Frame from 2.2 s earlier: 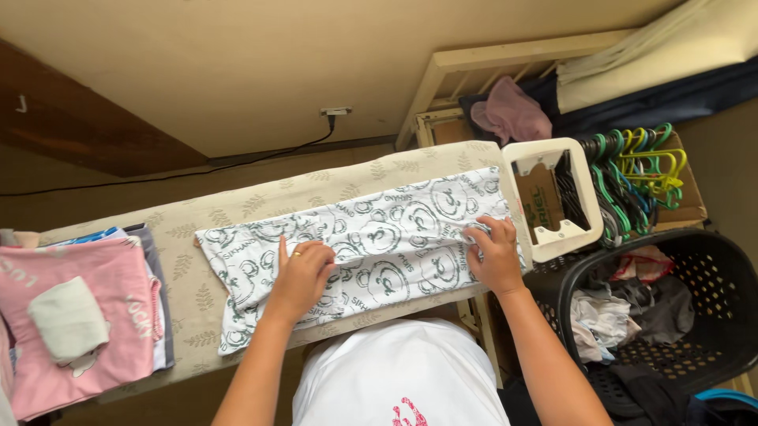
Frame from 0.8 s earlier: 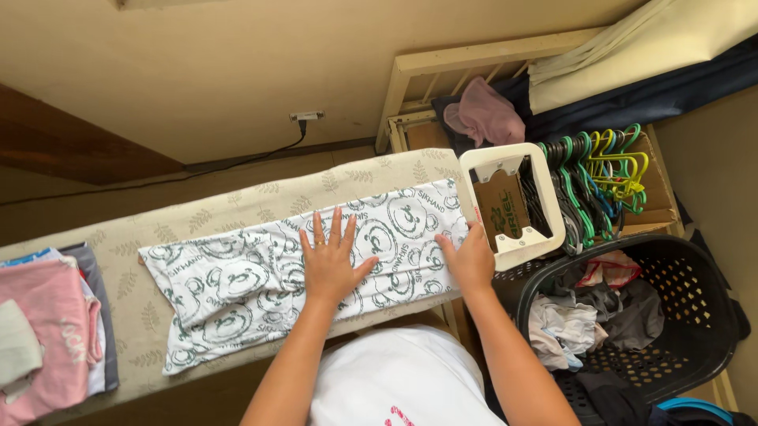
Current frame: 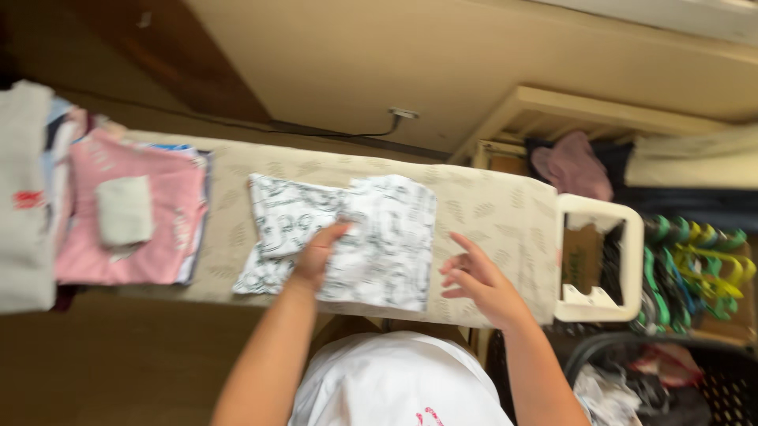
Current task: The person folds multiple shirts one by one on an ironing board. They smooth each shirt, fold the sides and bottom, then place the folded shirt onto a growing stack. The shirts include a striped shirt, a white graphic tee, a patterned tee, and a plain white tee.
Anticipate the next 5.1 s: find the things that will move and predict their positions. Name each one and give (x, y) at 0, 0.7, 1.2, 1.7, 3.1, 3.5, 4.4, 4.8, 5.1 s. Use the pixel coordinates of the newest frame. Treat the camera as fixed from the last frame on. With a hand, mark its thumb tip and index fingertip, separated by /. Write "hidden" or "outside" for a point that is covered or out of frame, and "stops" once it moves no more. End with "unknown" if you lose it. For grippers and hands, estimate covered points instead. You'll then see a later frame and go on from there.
white bear-print T-shirt with orange collar: (343, 240) (303, 248) (344, 243) (364, 245) (288, 240) (304, 232) outside outside outside
left hand: (345, 227)/(362, 218) (268, 249)/(253, 199) (306, 237)/(305, 201) (350, 227)/(334, 196) (261, 141)/(316, 142) (294, 233)/(272, 207) outside outside (21, 199)/(8, 175)
right hand: (453, 275)/(451, 237) (395, 250)/(407, 237) (407, 228)/(416, 207) (419, 219)/(449, 196) (331, 322)/(317, 303) (361, 240)/(383, 224) (56, 226)/(64, 166) (80, 221)/(101, 181) (113, 226)/(121, 211)

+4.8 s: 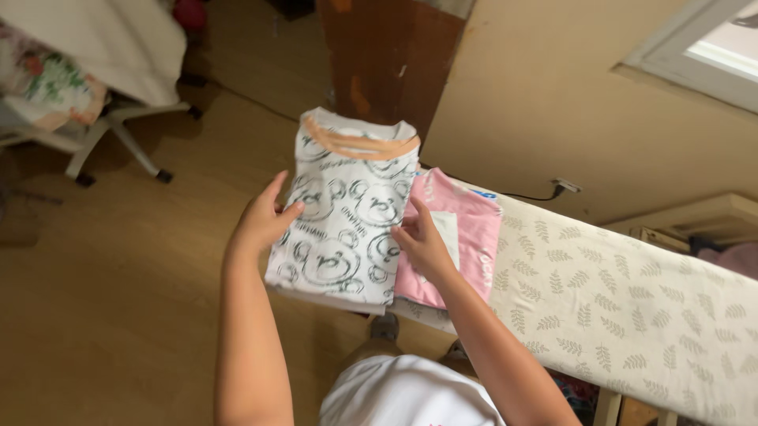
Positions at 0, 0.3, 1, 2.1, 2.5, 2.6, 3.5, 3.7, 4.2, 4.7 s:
white bear-print T-shirt with orange collar: (343, 215) (363, 213) stops
white T-shirt with 'Comfortable' script: outside outside outside outside outside outside (639, 314) (678, 315) (658, 310) (622, 292)
left hand: (301, 211)/(286, 176) (411, 211)/(412, 190) outside outside outside (697, 238)/(649, 259) (541, 252)/(532, 238) (610, 232)/(608, 223) (614, 212)/(608, 204) unknown
right hand: (394, 231)/(408, 200) (450, 247)/(449, 233) (733, 383)/(727, 371) outside outside outside outside outside outside outside

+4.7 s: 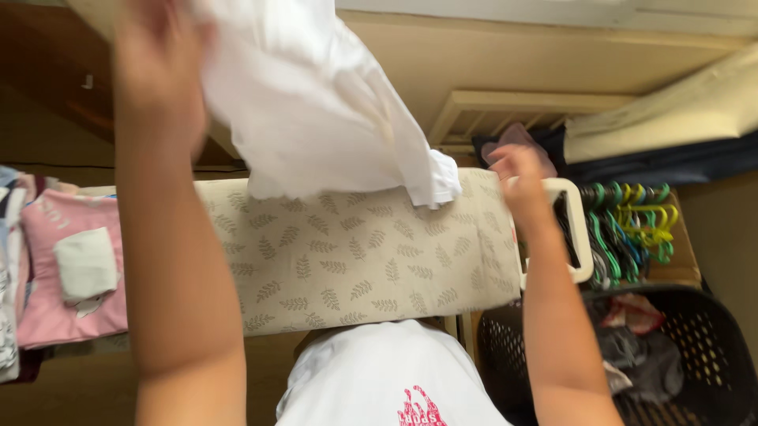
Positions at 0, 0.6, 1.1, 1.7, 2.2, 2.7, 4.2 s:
white T-shirt with 'Comfortable' script: (347, 225) (291, 226) (268, 204) (340, 238) (348, 240) (354, 244) (348, 241)
right hand: (498, 166)/(497, 157) (405, 178)/(395, 156) (390, 140)/(387, 130) (460, 288)/(458, 282) (490, 264)/(516, 262) (511, 267)/(512, 263) (494, 245)/(506, 235)

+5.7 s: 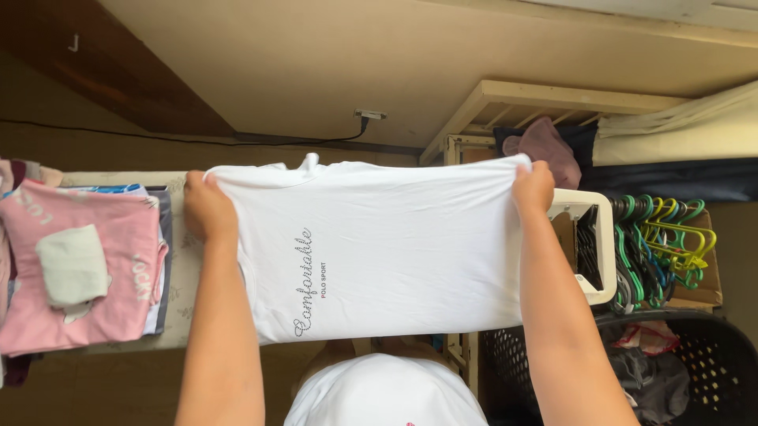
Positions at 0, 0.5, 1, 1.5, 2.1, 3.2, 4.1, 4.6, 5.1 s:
white T-shirt with 'Comfortable' script: (373, 248) (369, 249) (369, 137) (374, 210) (375, 222) (376, 226) (383, 245) (388, 239) (379, 240)
left hand: (215, 175)/(209, 180) (203, 214)/(202, 220) (24, 12)/(7, 10) (199, 259)/(181, 247) (352, 255)/(351, 230) (201, 271)/(178, 280) (237, 252)/(305, 265) (243, 258)/(245, 245) (224, 181)/(214, 178)
right hand: (517, 165)/(526, 167) (524, 219)/(544, 192) (678, 85)/(715, 53) (541, 258)/(541, 248) (400, 249)/(404, 225) (557, 255)/(569, 256) (333, 261)/(323, 259) (419, 252)/(408, 245) (493, 170)/(484, 170)

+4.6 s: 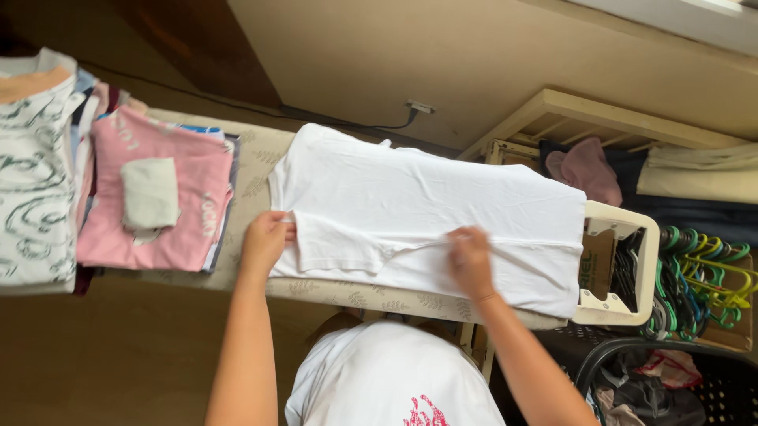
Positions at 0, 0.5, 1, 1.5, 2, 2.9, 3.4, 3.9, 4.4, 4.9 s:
white T-shirt with 'Comfortable' script: (426, 225) (414, 226) (427, 219) (422, 236) (418, 245) (416, 250) (406, 247) (403, 248) (401, 247) (464, 243)
left hand: (286, 221)/(288, 210) (279, 146)/(270, 142) (315, 110)/(307, 105) (292, 218)/(286, 210) (285, 218)/(282, 209) (421, 227)/(428, 215) (474, 259)/(469, 214) (512, 235)/(513, 230) (549, 265)/(550, 253) (421, 237)/(436, 218)
right hand: (454, 242)/(445, 233) (534, 177)/(523, 176) (562, 171)/(561, 164) (552, 261)/(548, 255) (552, 266)/(549, 262) (556, 260)/(551, 242) (546, 245)/(571, 229) (547, 262)/(567, 244) (422, 273)/(438, 233) (478, 261)/(496, 241)

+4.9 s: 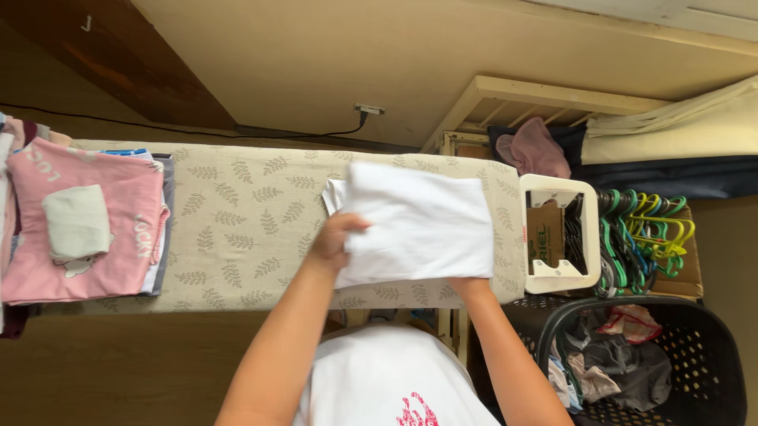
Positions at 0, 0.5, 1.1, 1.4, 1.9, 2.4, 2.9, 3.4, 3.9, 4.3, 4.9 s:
white T-shirt with 'Comfortable' script: (415, 227) (401, 234) (404, 232) (405, 235) (405, 236) (407, 233) (375, 231) (365, 229) (322, 241) outside outside
left hand: (369, 225)/(384, 207) (337, 218)/(341, 203) (329, 192)/(315, 176) (384, 208)/(372, 185) (389, 234)/(371, 204) (336, 220)/(363, 244) (335, 152)/(350, 144) (328, 227)/(301, 200) (272, 245)/(265, 189) outside outside
right hand: (432, 243)/(447, 222) (451, 290)/(451, 284) (464, 188)/(468, 184) (400, 208)/(403, 187) (427, 227)/(445, 201) (451, 224)/(444, 201) (380, 315)/(358, 295) (392, 228)/(406, 212) (346, 224)/(344, 193) (34, 225)/(41, 177) outside/(12, 178)

